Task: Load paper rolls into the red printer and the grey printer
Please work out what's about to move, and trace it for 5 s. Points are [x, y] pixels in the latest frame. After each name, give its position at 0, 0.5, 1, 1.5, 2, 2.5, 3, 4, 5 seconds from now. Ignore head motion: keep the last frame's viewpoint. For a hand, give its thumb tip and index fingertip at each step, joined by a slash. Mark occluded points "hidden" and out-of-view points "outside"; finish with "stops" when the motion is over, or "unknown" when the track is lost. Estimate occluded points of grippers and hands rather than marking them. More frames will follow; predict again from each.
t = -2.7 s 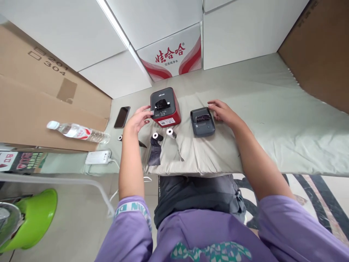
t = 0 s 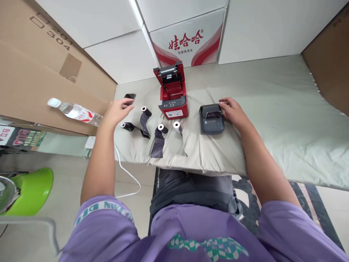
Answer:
black paper roll with white core: [128, 127] [123, 117] [131, 87] [175, 92] [174, 96] hidden hidden hidden hidden
left hand: [134, 108]/[134, 103] [127, 120]/[126, 112] [125, 82]/[132, 81] [174, 95]/[174, 89] [176, 88]/[174, 91] [168, 76]/[169, 84] [179, 83]/[172, 94] [213, 127]/[201, 116] [208, 125]/[198, 115]
right hand: [219, 103]/[217, 103] [218, 103]/[217, 102] [218, 103]/[217, 102] [218, 103]/[217, 103] [219, 103]/[217, 103] [219, 103]/[216, 103] [218, 104]/[216, 103] [221, 97]/[216, 103] [213, 106]/[210, 106]

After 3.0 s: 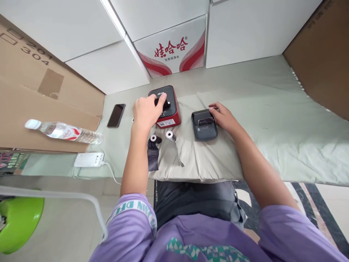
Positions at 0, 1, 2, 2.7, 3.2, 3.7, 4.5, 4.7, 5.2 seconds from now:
black paper roll with white core: [155, 140] [155, 140] [155, 140] [155, 140] [155, 140] [155, 140] [143, 139] [133, 138] [135, 124]
thin black paper roll: hidden hidden [200, 115] [201, 117] [152, 108] [134, 157] [132, 150] stops
left hand: [167, 93]/[161, 103] [206, 133]/[194, 123] [202, 132]/[190, 122] [201, 133]/[191, 123] unknown
right hand: [209, 109]/[207, 108] [211, 103]/[207, 108] [205, 112]/[202, 112] [204, 122]/[203, 116] [152, 116]/[149, 107] [124, 151]/[127, 147] [147, 140]/[138, 139] [132, 146]/[128, 136] [129, 121]/[114, 117]

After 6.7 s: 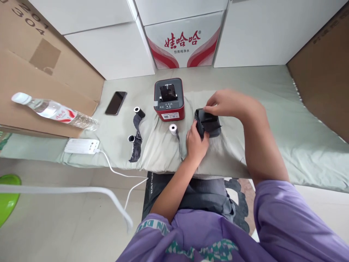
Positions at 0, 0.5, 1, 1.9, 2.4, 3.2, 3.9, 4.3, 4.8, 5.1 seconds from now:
grey printer: [208, 123] [207, 125] [207, 124] [207, 124] [207, 123] [216, 116] stops
left hand: [206, 132]/[198, 120] [207, 131]/[199, 120] [206, 131]/[198, 120] [205, 131]/[197, 119] [205, 129]/[196, 121] [211, 128]/[207, 112] [156, 102]/[154, 97] [157, 103]/[153, 97] [154, 95]/[155, 96] [166, 98]/[165, 96]
right hand: [206, 108]/[208, 111] [196, 113]/[203, 120] [203, 115]/[207, 123] [207, 119]/[204, 100] [218, 105]/[211, 98] [235, 98]/[227, 96] [237, 97]/[230, 97] [236, 97]/[231, 98] stops

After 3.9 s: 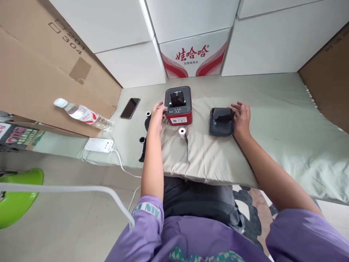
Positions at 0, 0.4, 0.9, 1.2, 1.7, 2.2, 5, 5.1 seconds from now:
black paper roll with white core: hidden hidden [177, 98] [179, 96] [178, 98] [122, 105] [134, 123] [134, 123]
left hand: [166, 106]/[164, 102] [166, 108]/[163, 102] [165, 100]/[165, 101] [175, 103]/[174, 102] [172, 101]/[173, 97] [127, 102]/[121, 102] [182, 97]/[176, 103] [180, 106]/[176, 103]
right hand: [244, 103]/[237, 103] [243, 103]/[238, 104] [243, 102]/[237, 104] [241, 102]/[236, 104] [239, 103]/[235, 104] [237, 103]/[234, 104] stops

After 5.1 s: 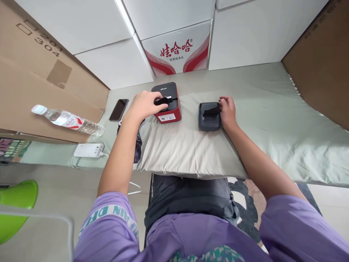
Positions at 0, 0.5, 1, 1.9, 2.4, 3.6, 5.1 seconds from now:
black paper roll with white core: [139, 118] [139, 118] [139, 118] [139, 118] [139, 118] [139, 118] [206, 92]
black paper roll with white core: hidden hidden hidden hidden [206, 109] [149, 124] [153, 130]
left hand: [167, 105]/[163, 102] [166, 105]/[168, 102] [192, 121]/[195, 108] [191, 123]/[196, 113] [190, 122]/[194, 110] unknown
right hand: [221, 98]/[219, 99] [221, 98]/[219, 99] [223, 99]/[221, 99] [228, 96]/[222, 101] [222, 99]/[218, 99] [152, 126]/[150, 124] [201, 97]/[202, 91]

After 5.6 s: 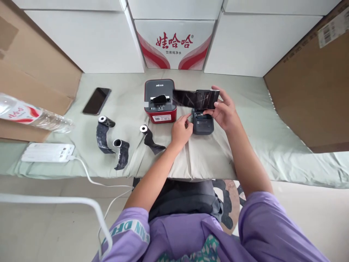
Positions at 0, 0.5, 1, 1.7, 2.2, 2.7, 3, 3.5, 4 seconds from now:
black paper roll with white core: [207, 100] [216, 102] [202, 108] [204, 115] [203, 118] hidden hidden hidden hidden
left hand: [188, 123]/[192, 117] [188, 123]/[191, 114] [187, 123]/[191, 114] [187, 122]/[190, 114] [189, 118]/[194, 115] [188, 123]/[198, 112] [188, 123]/[198, 114] [188, 123]/[191, 117] [187, 124]/[189, 122]
right hand: [212, 101]/[210, 88] [207, 110]/[216, 100] [206, 115]/[205, 109] [206, 114]/[202, 113] [223, 90]/[213, 86] [213, 122]/[201, 118] [201, 123]/[199, 121] [236, 112]/[224, 110] [146, 111]/[138, 108]

